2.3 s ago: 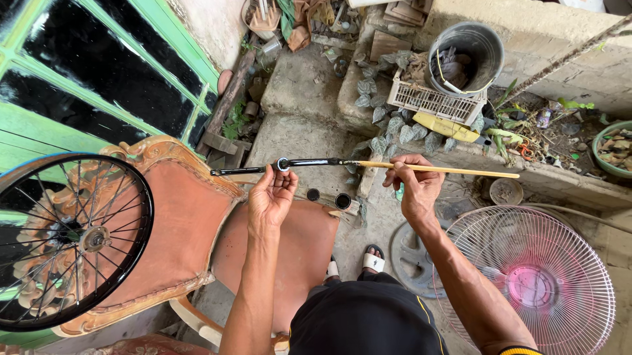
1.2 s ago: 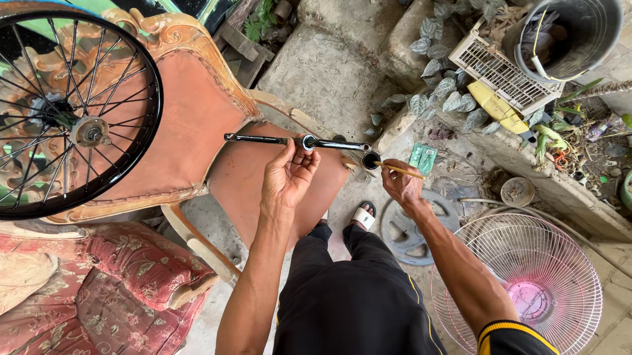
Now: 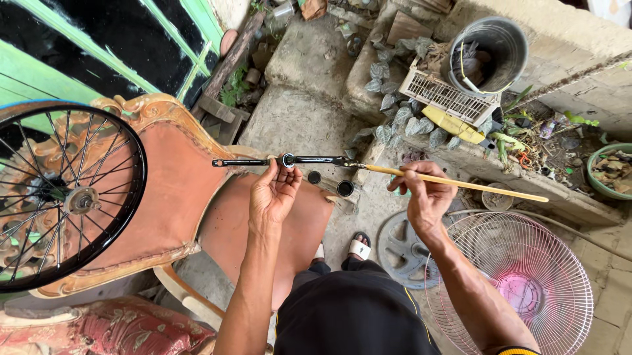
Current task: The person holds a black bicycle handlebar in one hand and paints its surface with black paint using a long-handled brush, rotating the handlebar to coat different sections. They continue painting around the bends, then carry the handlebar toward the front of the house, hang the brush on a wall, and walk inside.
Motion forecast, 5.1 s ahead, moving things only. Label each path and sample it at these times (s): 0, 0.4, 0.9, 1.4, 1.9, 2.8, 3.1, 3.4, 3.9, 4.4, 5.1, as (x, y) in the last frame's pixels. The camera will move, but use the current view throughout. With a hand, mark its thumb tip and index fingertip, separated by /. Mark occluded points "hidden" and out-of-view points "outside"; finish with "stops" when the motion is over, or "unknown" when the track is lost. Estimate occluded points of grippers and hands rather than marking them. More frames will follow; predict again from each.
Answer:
long wooden-handled paintbrush: (446, 181) (456, 184) (454, 181) (456, 179) (455, 184) (441, 193) (446, 193) (443, 192) (447, 192) (448, 195) (424, 226)
right hand: (411, 170)/(406, 170) (420, 172)/(416, 171) (419, 169)/(415, 167) (429, 167)/(422, 166) (426, 170)/(420, 168) (412, 179)/(409, 176) (418, 177)/(415, 174) (415, 177)/(410, 174) (419, 178)/(417, 175) (419, 181)/(416, 177) (391, 206)/(389, 203)

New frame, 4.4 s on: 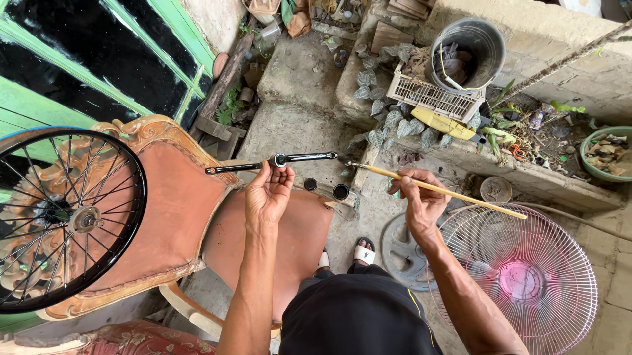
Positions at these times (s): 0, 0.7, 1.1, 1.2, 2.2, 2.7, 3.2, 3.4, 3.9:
long wooden-handled paintbrush: (434, 188) (412, 219) (417, 220) (413, 222) (378, 232) (382, 228) (375, 228) (379, 233) (375, 230)
left hand: (263, 161)/(269, 160) (268, 162)/(274, 160) (282, 160)/(279, 161) (288, 158)/(285, 161) (291, 156)/(287, 161) (288, 155)/(283, 162) (290, 155)/(285, 160) stops
right hand: (406, 177)/(402, 173) (378, 202)/(376, 200) (383, 205)/(381, 201) (377, 206)/(374, 201) (361, 213)/(349, 206) (359, 211)/(351, 204) (354, 210)/(344, 204) stops

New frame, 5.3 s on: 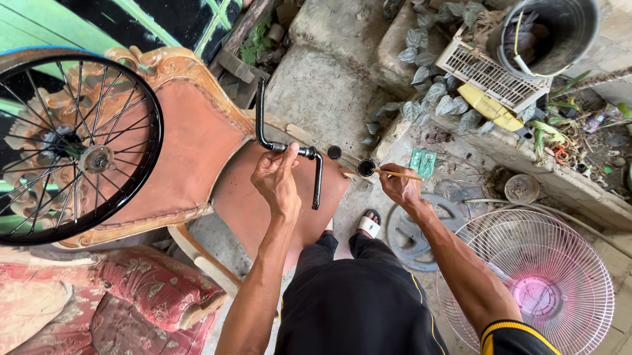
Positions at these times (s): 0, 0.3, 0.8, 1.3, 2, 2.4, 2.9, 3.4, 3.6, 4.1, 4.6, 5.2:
black bent metal bicycle part (handlebar/crank): (291, 149) (289, 149) (292, 140) (308, 126) (317, 127) (314, 128) (318, 128) (316, 130) (317, 131) (317, 133) (317, 133) (314, 128)
long wooden-handled paintbrush: (395, 174) (393, 173) (427, 177) (422, 214) (412, 229) (409, 244) (395, 253) (400, 253) (394, 225) (400, 250) (389, 265) (397, 252)
left hand: (293, 145)/(289, 153) (291, 145)/(286, 153) (293, 137)/(289, 145) (311, 122)/(304, 129) (323, 125)/(316, 133) (318, 124)/(311, 131) (322, 125)/(316, 132) (320, 125)/(313, 132) (321, 127)/(314, 135) (321, 129)/(315, 136) (322, 128)/(316, 137) (320, 125)/(313, 131)
right hand: (377, 167)/(378, 163) (375, 165)/(376, 162) (401, 167)/(398, 162) (391, 193)/(385, 187) (384, 206)/(376, 201) (382, 220)/(376, 214) (372, 226)/(361, 220) (367, 224)/(354, 217) (376, 202)/(367, 193) (369, 228)/(361, 217) (366, 244)/(350, 236) (371, 233)/(360, 223)

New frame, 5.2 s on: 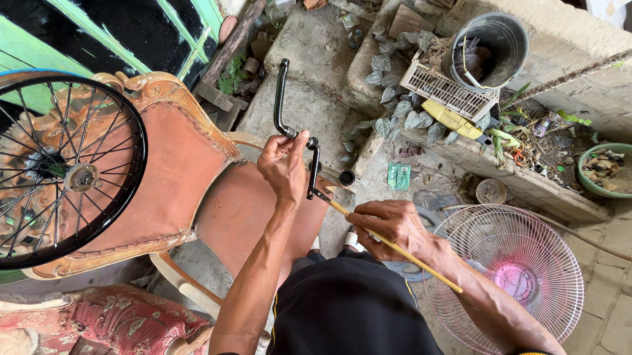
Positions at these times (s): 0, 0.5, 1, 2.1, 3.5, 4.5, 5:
black bent metal bicycle part (handlebar/crank): (299, 137) (299, 137) (298, 138) (284, 136) (298, 152) (309, 158) (297, 154)
long wooden-handled paintbrush: (388, 243) (381, 253) (394, 231) (440, 207) (452, 195) (445, 184) (457, 187)
left hand: (305, 134)/(298, 140) (304, 132)/(298, 138) (301, 134)/(295, 141) (282, 139)/(285, 126) (295, 156)/(303, 140) (309, 163)/(319, 150) (294, 159)/(302, 141)
right hand: (361, 228)/(350, 219) (355, 237)/(342, 228) (360, 210)/(350, 207) (402, 184)/(400, 175) (410, 169)/(405, 164) (404, 164)/(400, 159) (419, 165)/(415, 159)

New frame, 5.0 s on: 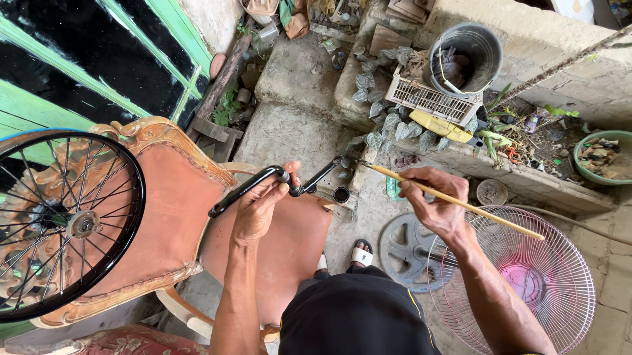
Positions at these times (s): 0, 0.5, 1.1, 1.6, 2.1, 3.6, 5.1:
black bent metal bicycle part (handlebar/crank): (288, 182) (288, 184) (284, 177) (273, 168) (276, 173) (270, 163) (296, 179)
long wooden-handled paintbrush: (447, 198) (451, 195) (454, 197) (410, 226) (411, 205) (394, 226) (412, 226)
left hand: (286, 187)/(292, 169) (282, 188)/(288, 176) (281, 183)/(287, 163) (260, 165)/(267, 156) (264, 169)/(273, 160) (265, 162)/(267, 163) (296, 180)/(295, 174)
right hand: (408, 180)/(403, 175) (411, 180)/(406, 173) (414, 173)/(410, 170) (379, 209)/(376, 203) (378, 194)/(373, 188) (367, 209)/(364, 201) (382, 208)/(379, 201)

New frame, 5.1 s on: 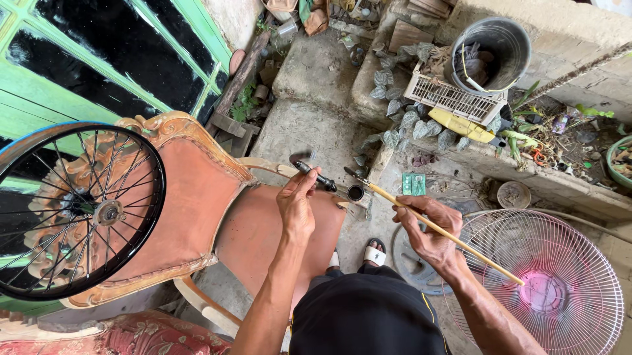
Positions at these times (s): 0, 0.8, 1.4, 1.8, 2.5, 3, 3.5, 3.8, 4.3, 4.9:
black bent metal bicycle part (handlebar/crank): (314, 175) (322, 180) (328, 183) (325, 188) (324, 188) (319, 181) (312, 179) (308, 178) (306, 181) (319, 194)
long wooden-handled paintbrush: (433, 226) (446, 233) (446, 233) (456, 239) (459, 253) (459, 281) (442, 278) (467, 291) (494, 276) (434, 234)
left hand: (314, 175)/(313, 169) (316, 178)/(323, 170) (327, 181)/(334, 174) (327, 187)/(332, 180) (324, 190)/(327, 177) (322, 186)/(323, 171) (322, 185)/(321, 170) (315, 182)/(312, 169) (318, 182)/(313, 172) (335, 192)/(326, 183)
right hand: (401, 206)/(399, 199) (412, 210)/(409, 202) (410, 210)/(407, 203) (420, 215)/(418, 207) (413, 233)/(408, 229) (411, 262)/(403, 257) (397, 247)/(389, 241) (418, 270)/(409, 266) (440, 243)/(439, 246) (403, 217)/(400, 209)

